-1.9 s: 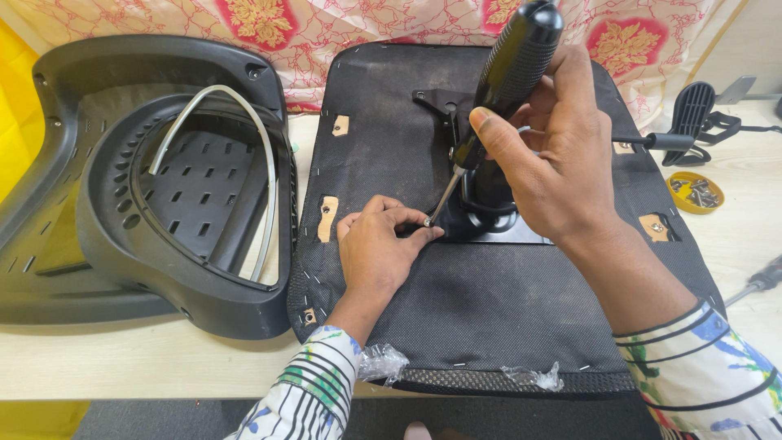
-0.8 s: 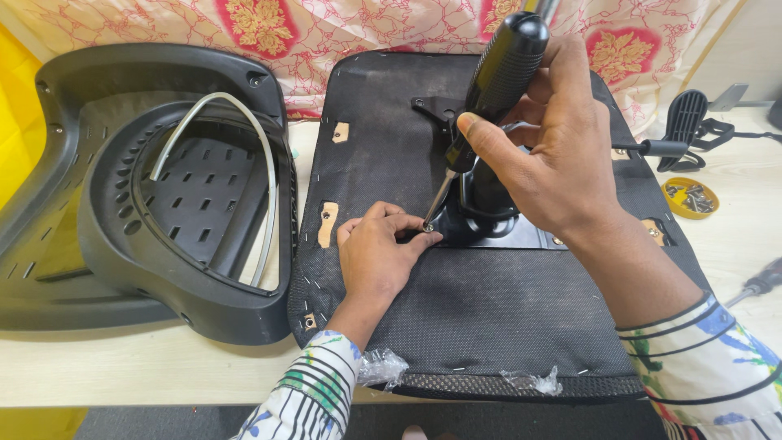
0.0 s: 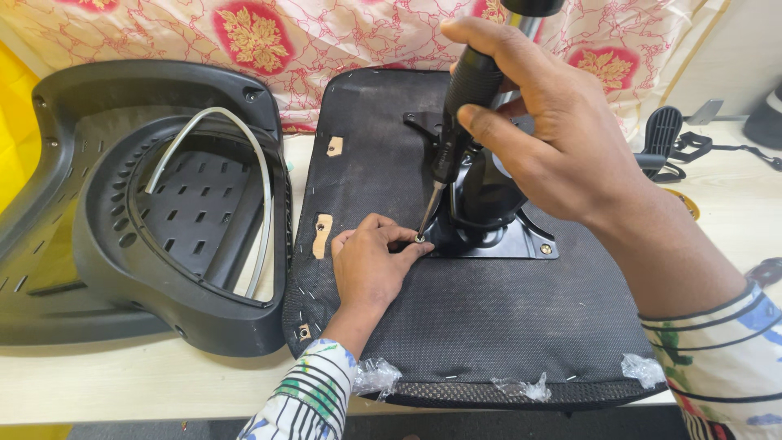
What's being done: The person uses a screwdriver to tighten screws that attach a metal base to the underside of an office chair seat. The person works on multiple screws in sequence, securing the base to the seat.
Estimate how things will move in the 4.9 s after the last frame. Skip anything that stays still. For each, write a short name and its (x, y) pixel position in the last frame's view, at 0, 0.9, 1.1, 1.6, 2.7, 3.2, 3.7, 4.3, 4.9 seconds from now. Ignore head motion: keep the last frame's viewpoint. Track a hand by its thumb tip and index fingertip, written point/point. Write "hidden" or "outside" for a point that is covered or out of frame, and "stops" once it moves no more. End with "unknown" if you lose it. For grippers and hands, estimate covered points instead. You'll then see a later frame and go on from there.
black-handled screwdriver: (459, 125) (460, 138) (460, 140) (459, 135) (459, 146) (462, 152) (465, 155) (468, 165) (463, 170)
right hand: (466, 122)/(455, 28) (462, 142)/(437, 78) (476, 138)/(480, 106) (484, 108)/(495, 76) (459, 112)/(515, 89) (461, 123)/(503, 103) (456, 137)/(499, 105) (460, 148)/(525, 135) (451, 153)/(505, 123)

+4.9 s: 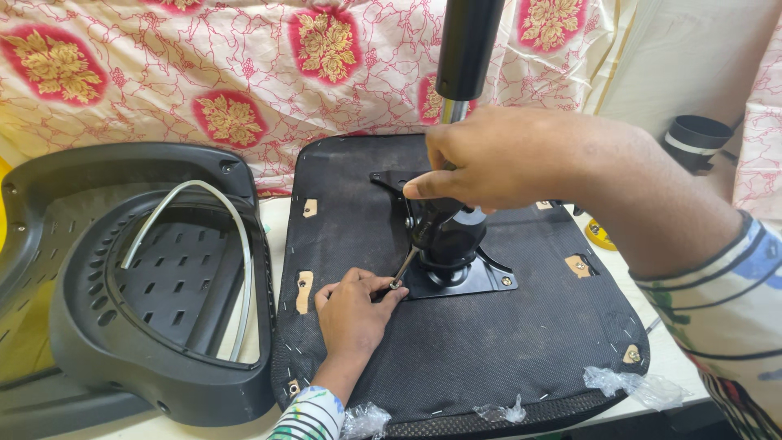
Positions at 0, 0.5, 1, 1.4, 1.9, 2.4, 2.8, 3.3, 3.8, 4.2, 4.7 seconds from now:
right hand: (418, 207)/(460, 180) (443, 217)/(457, 190) (443, 201)/(457, 174) (452, 233)/(428, 191) (445, 235)/(417, 181) (433, 236)/(427, 179) (426, 211)/(451, 181) (408, 192)/(448, 170) (421, 205)/(441, 185) (444, 223)/(431, 188) (430, 245)/(406, 192)

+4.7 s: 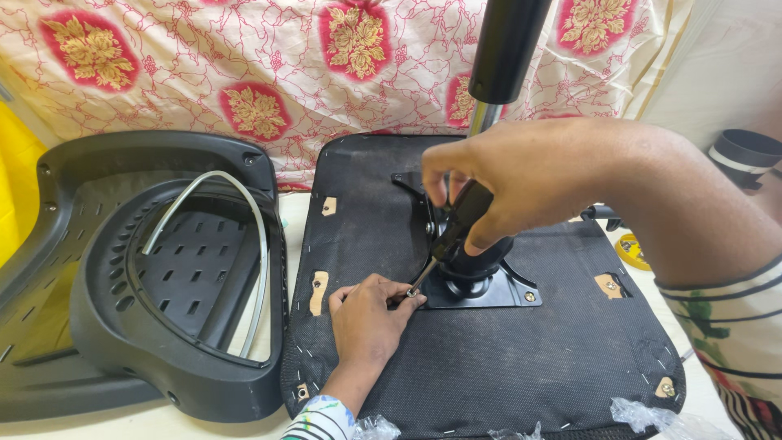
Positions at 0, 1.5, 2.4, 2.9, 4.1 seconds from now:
right hand: (453, 260)/(430, 202) (442, 212)/(471, 181) (446, 228)/(448, 200) (459, 231)/(443, 187) (468, 234)/(456, 186)

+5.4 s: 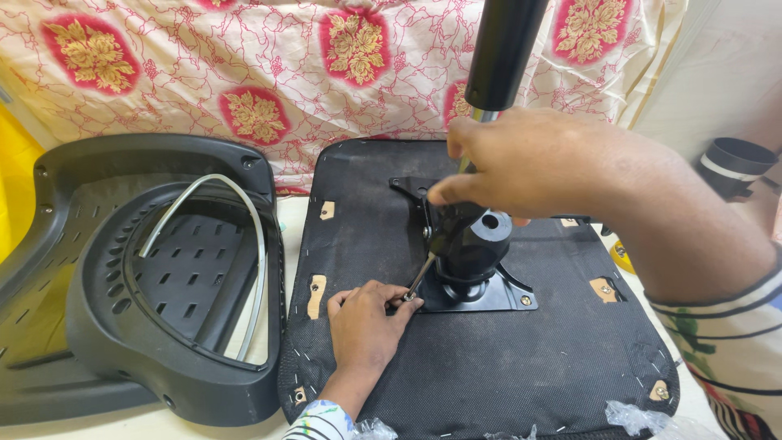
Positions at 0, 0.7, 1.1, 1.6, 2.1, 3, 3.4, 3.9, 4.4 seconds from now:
right hand: (447, 201)/(473, 162) (445, 216)/(470, 186) (446, 207)/(482, 171) (449, 216)/(478, 183) (461, 222)/(474, 187) (462, 254)/(455, 197) (444, 202)/(494, 202) (461, 180)/(501, 190) (452, 183)/(493, 182)

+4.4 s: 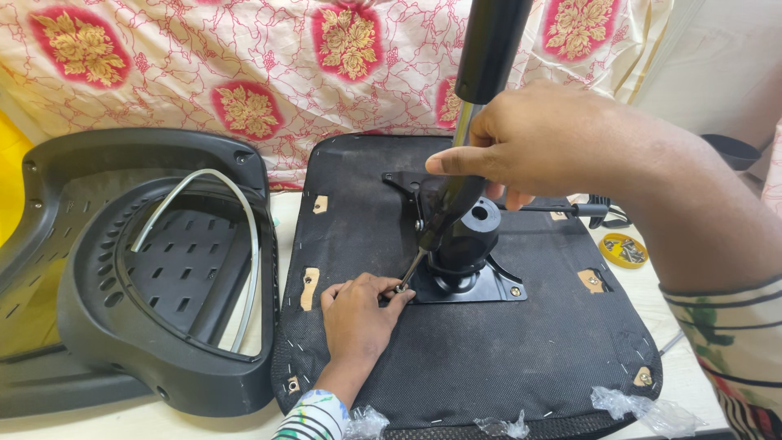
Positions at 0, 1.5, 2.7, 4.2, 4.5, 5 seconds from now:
right hand: (444, 175)/(485, 174) (436, 182)/(478, 187) (444, 207)/(464, 180) (446, 205)/(472, 185) (440, 240)/(417, 188) (439, 243)/(423, 177)

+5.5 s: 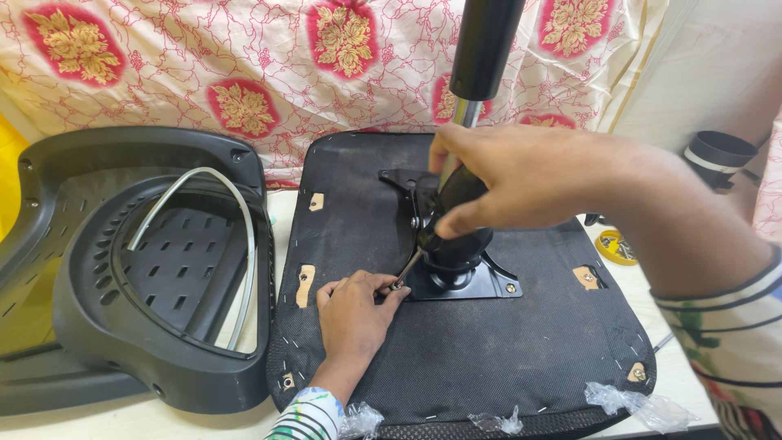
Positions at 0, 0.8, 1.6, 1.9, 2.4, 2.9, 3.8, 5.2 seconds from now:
black-handled screwdriver: (440, 221) (435, 228) (433, 222) (433, 214) (435, 214) (414, 213) (434, 214) (440, 229)
right hand: (438, 226)/(447, 170) (446, 231)/(457, 188) (429, 209)/(441, 176) (441, 207)/(456, 183) (447, 207)/(444, 182) (428, 215)/(410, 173) (437, 212)/(457, 182) (420, 203)/(473, 205)

